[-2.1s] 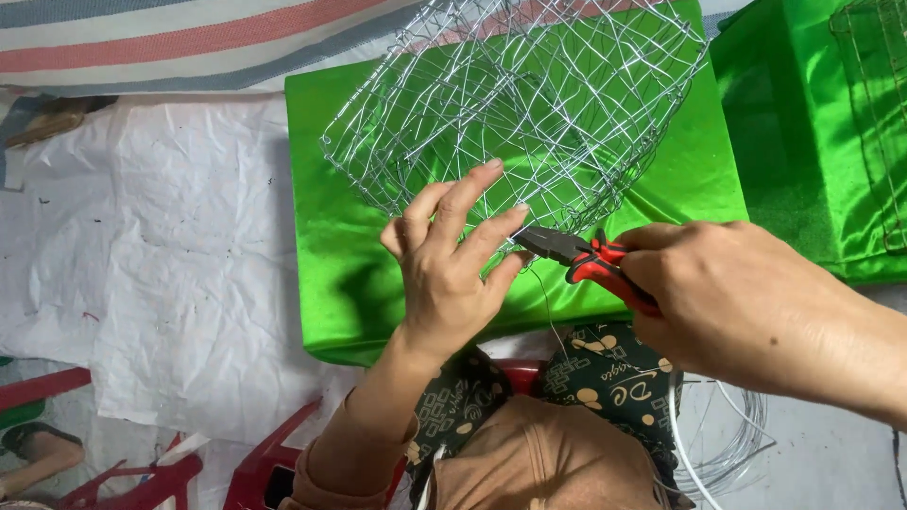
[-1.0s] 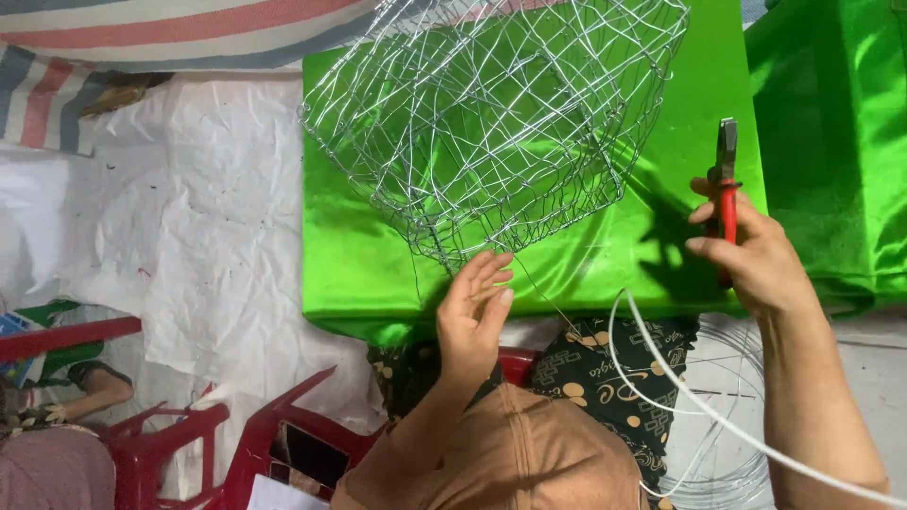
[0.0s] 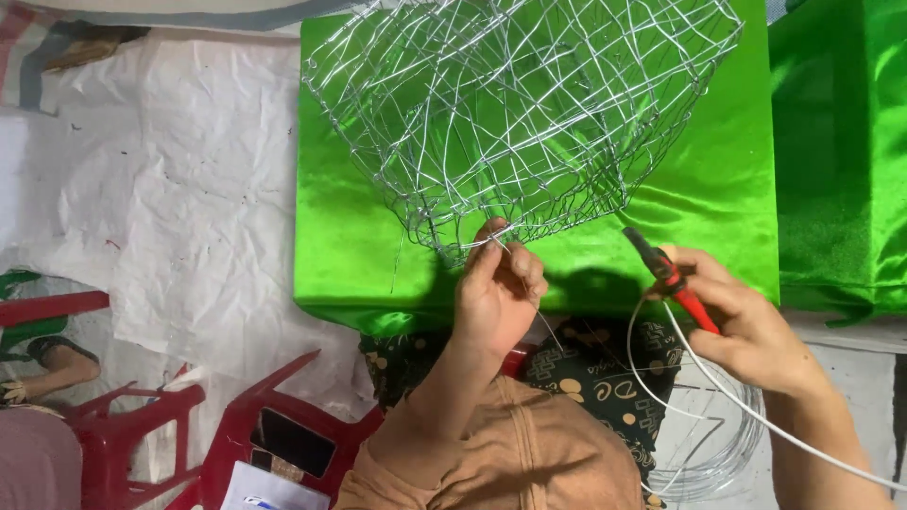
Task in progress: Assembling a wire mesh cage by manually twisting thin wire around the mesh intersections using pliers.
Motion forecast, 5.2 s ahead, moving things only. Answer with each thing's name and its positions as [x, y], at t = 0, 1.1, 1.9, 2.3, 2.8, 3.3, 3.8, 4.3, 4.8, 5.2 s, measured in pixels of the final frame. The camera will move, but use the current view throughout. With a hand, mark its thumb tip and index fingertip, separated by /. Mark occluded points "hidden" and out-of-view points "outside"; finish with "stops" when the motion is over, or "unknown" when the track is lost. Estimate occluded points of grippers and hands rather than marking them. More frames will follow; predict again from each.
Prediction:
wire mesh cage: [510, 111] [499, 108] [494, 114] [501, 115] [505, 111] [495, 121] [505, 127] [516, 97] stops
red and black pliers: [670, 279] [606, 274] [548, 253] [545, 254] [545, 256] [537, 244] [569, 277] [547, 343] [549, 260] [528, 250]
thin tie wire: [534, 305] [535, 292] [514, 301] [526, 298] [519, 308] [521, 298] [512, 300] [496, 296] [497, 279] [502, 266]
left hand: [499, 244]/[501, 226] [493, 249]/[502, 212] [506, 260]/[488, 218] [491, 248]/[500, 218] [491, 247]/[504, 227] [501, 255]/[484, 212] [509, 263]/[507, 237] [493, 259]/[498, 285] [492, 263]/[507, 275] [492, 262]/[502, 256]
right hand: [693, 338]/[650, 302] [612, 283]/[633, 258] [540, 247]/[582, 213] [546, 252]/[582, 217] [541, 258]/[583, 219] [553, 233]/[581, 208] [586, 276]/[605, 268] [564, 401]/[533, 366] [572, 266]/[581, 220] [564, 272]/[548, 211]

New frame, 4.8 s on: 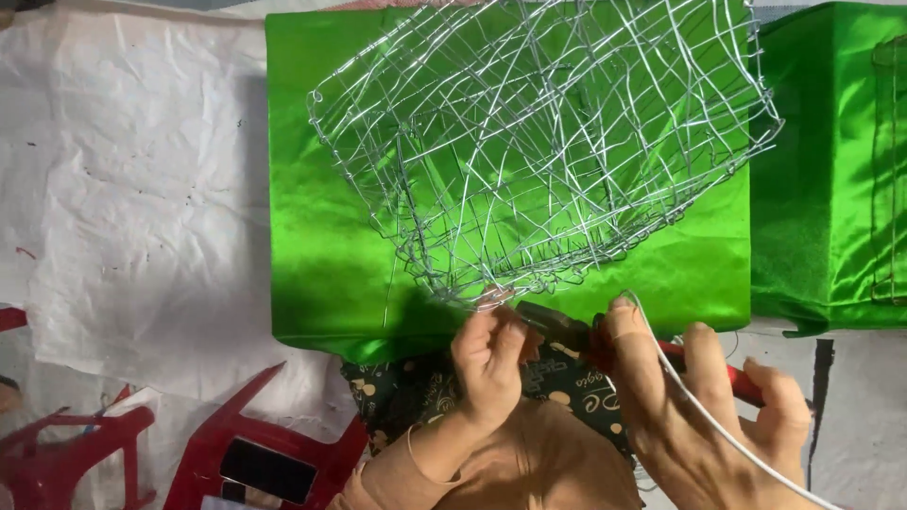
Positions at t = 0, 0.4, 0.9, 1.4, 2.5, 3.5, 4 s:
wire mesh cage: [541, 144] [537, 151] [539, 155] [538, 160] [538, 178] [544, 159] [546, 156]
red and black pliers: [598, 343] [575, 332] [566, 330] [572, 339] [568, 345] [625, 417] [605, 398]
thin tie wire: [517, 333] [522, 327] [518, 325] [515, 337] [516, 352] [548, 337] [555, 330]
left hand: [516, 322]/[529, 331] [515, 319]/[526, 314] [520, 315]/[518, 303] [519, 310]/[519, 302] [519, 321]/[501, 297] [529, 312]/[527, 274] [536, 319]/[535, 297]
right hand: [622, 351]/[631, 305] [616, 359]/[597, 294] [618, 353]/[605, 298] [618, 350]/[617, 300] [583, 345]/[620, 313] [623, 458]/[621, 423] [608, 467]/[590, 451]

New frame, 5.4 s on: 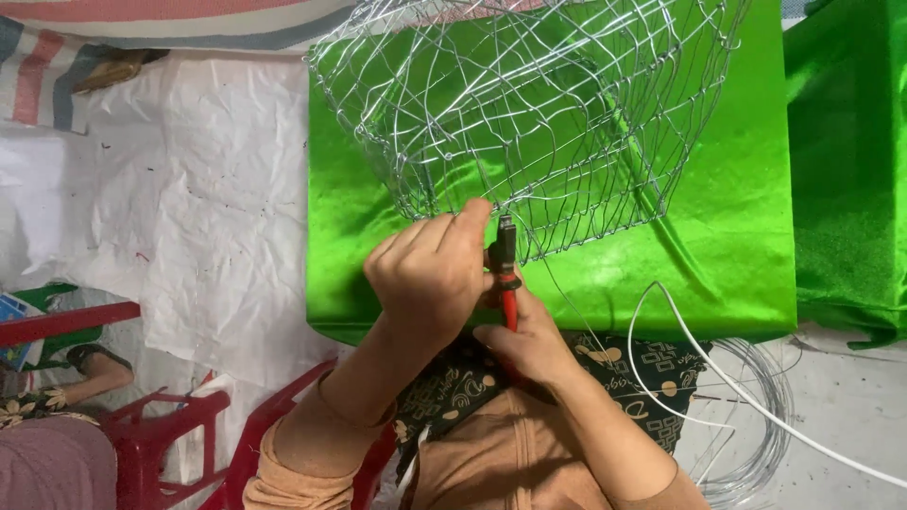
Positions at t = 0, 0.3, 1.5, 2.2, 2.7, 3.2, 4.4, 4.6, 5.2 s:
wire mesh cage: [527, 106] [527, 110] [523, 128] [526, 127] [524, 128] [523, 122] [526, 92] stops
red and black pliers: [506, 273] [497, 272] [555, 349] [526, 334] [524, 326] [550, 322] [528, 298] [523, 294] [538, 290]
thin tie wire: [558, 290] [553, 290] [504, 303] [492, 292] [491, 289] [492, 276] stops
left hand: [472, 211]/[481, 208] [475, 213]/[478, 210] [474, 253]/[478, 250] [469, 259]/[467, 273] [490, 274]/[492, 275] [494, 274]/[502, 276] [491, 289]/[484, 271] [490, 289]/[471, 263] [489, 295]/[478, 262]
right hand: [473, 334]/[467, 290] [465, 332]/[459, 279] [537, 407]/[529, 381] [514, 389]/[502, 364] [509, 381]/[501, 360] [548, 379]/[525, 349] [542, 355]/[511, 334] [536, 352]/[507, 335] [564, 349]/[542, 338]

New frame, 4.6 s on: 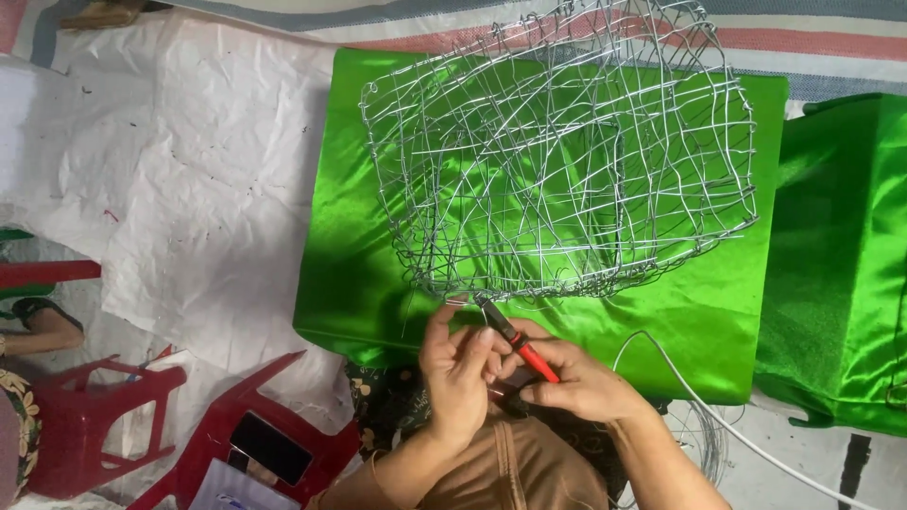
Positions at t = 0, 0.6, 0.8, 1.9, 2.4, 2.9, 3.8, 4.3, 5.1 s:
wire mesh cage: [556, 163] [556, 160] [558, 158] [555, 155] [549, 165] [540, 170] [540, 191] [577, 185] [575, 205]
red and black pliers: [519, 344] [532, 341] [532, 341] [527, 350] [564, 349] [560, 365] [495, 417] [499, 332] [515, 325]
thin tie wire: [485, 320] [487, 319] [489, 319] [481, 318] [493, 321] [474, 330] [503, 332] [503, 332] [516, 363]
left hand: [487, 334]/[473, 306] [485, 337]/[478, 304] [488, 336]/[481, 305] [484, 333]/[477, 302] [487, 334]/[486, 317] [476, 344]/[463, 331] [454, 278]/[474, 270] [484, 223]/[510, 227] [478, 278]/[493, 278]
right hand: [523, 402]/[499, 381] [549, 401]/[530, 388] [553, 406]/[535, 392] [526, 408]/[502, 384] [586, 368]/[583, 360] [567, 412]/[562, 375] [470, 450]/[460, 417] [469, 381]/[479, 332] [498, 379]/[497, 322]

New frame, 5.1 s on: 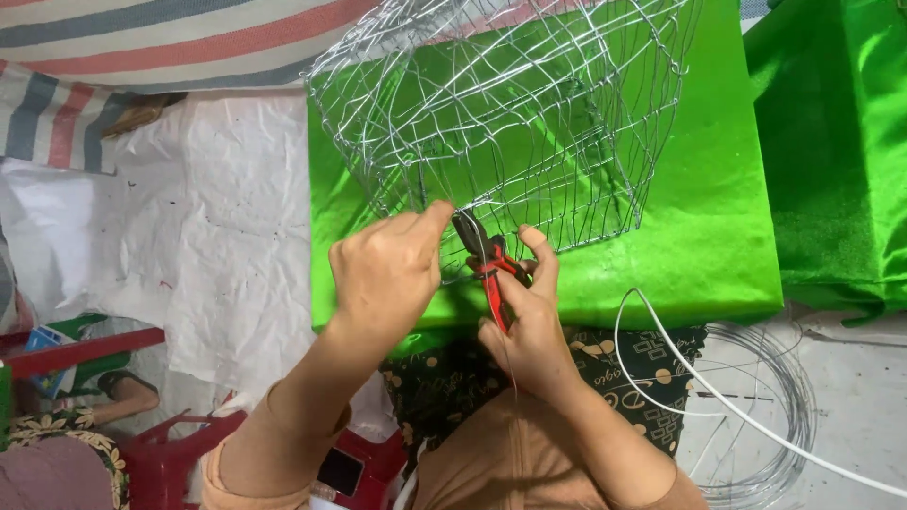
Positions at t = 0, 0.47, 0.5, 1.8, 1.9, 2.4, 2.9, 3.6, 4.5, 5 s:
wire mesh cage: [499, 125] [506, 123] [503, 123] [491, 151] [490, 153] [488, 160] [490, 157] [486, 153] [497, 153] [496, 139]
red and black pliers: [490, 266] [557, 301] [565, 308] [482, 271] [479, 271] [477, 272] [470, 266] [486, 254] [473, 255] [545, 268]
thin tie wire: [492, 297] [494, 286] [494, 286] [471, 317] [469, 318] [475, 322] [488, 313] [499, 301] [499, 305] [522, 309]
left hand: [429, 217]/[448, 218] [430, 256]/[459, 249] [435, 254]/[461, 249] [445, 247]/[465, 235] [446, 246]/[466, 233] [449, 243]/[463, 230] [455, 251]/[476, 220] [473, 252]/[494, 233] [510, 255]/[496, 225] [528, 283]/[495, 225]
right hand: [486, 323]/[471, 266] [570, 364]/[557, 308] [575, 364]/[564, 312] [514, 278]/[530, 257] [514, 278]/[529, 251] [498, 273]/[524, 235] [483, 257]/[513, 228] [510, 230]/[540, 240] [503, 222]/[520, 244] [590, 281]/[570, 271]

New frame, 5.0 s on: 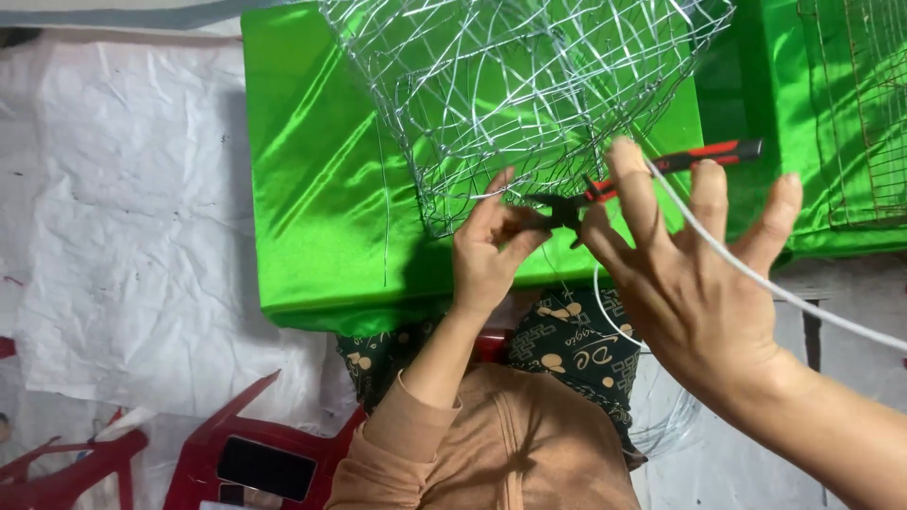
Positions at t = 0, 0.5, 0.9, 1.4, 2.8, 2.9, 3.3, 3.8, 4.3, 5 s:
wire mesh cage: [517, 82] [542, 87] [539, 93] [541, 89] [550, 81] [549, 82] [528, 89] stops
red and black pliers: [595, 205] [613, 284] [617, 214] stops
thin tie wire: [546, 259] [562, 246] [562, 246] [562, 246] [526, 187] [524, 188] [513, 197] [506, 198] [512, 193] [505, 210]
left hand: [547, 233]/[511, 175] [497, 216]/[499, 197] [494, 191]/[498, 171] [511, 183]/[510, 168] [524, 176]/[513, 164] [519, 173]/[511, 152] [506, 183]/[493, 166] [507, 173]/[500, 168] [503, 173]/[492, 165] [504, 172]/[486, 164]
right hand: [634, 219]/[620, 208] [611, 342]/[595, 290] [596, 239]/[600, 216] [568, 229]/[541, 219] [498, 204]/[484, 205] [498, 207]/[485, 213] [496, 208]/[497, 235] [485, 210]/[477, 225] [497, 207]/[486, 212] [498, 218]/[482, 223]

